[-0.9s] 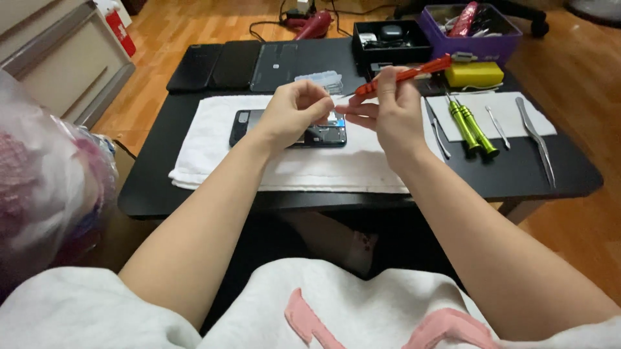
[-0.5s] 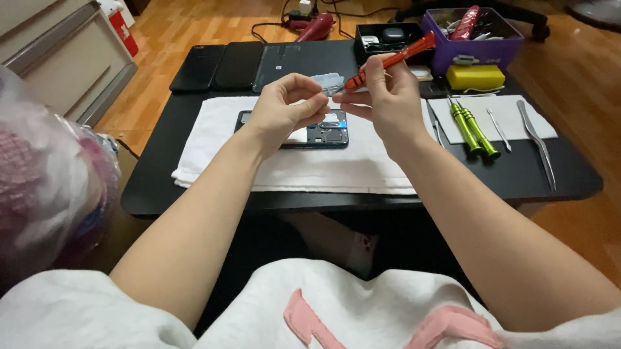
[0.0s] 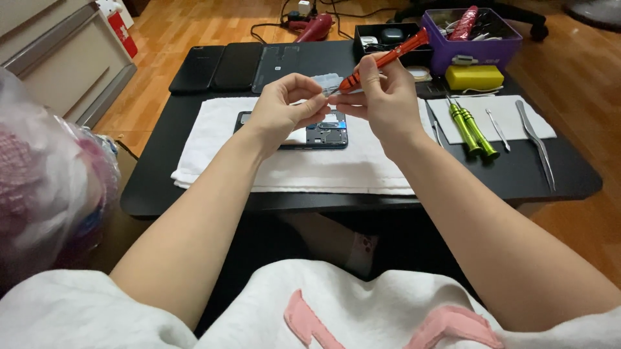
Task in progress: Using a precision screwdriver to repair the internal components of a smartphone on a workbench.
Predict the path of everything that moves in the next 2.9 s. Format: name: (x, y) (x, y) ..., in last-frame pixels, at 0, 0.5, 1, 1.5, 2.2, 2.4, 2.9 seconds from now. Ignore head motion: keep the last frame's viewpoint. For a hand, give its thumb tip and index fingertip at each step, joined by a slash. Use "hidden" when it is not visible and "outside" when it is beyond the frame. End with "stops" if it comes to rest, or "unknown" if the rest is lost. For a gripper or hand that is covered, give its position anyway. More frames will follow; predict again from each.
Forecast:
red precision screwdriver: (382, 60) (371, 53) (336, 60) (334, 67) (325, 62) (321, 65) (315, 63)
left hand: (325, 99)/(320, 94) (331, 102)/(327, 97) (309, 99)/(330, 82) (304, 106)/(324, 84) (309, 117)/(323, 111) stops
right hand: (364, 55)/(360, 69) (351, 62)/(352, 69) (322, 69)/(333, 68) (326, 74)/(330, 76) (318, 78)/(321, 19) (315, 78)/(317, 18) (316, 77)/(309, 19)

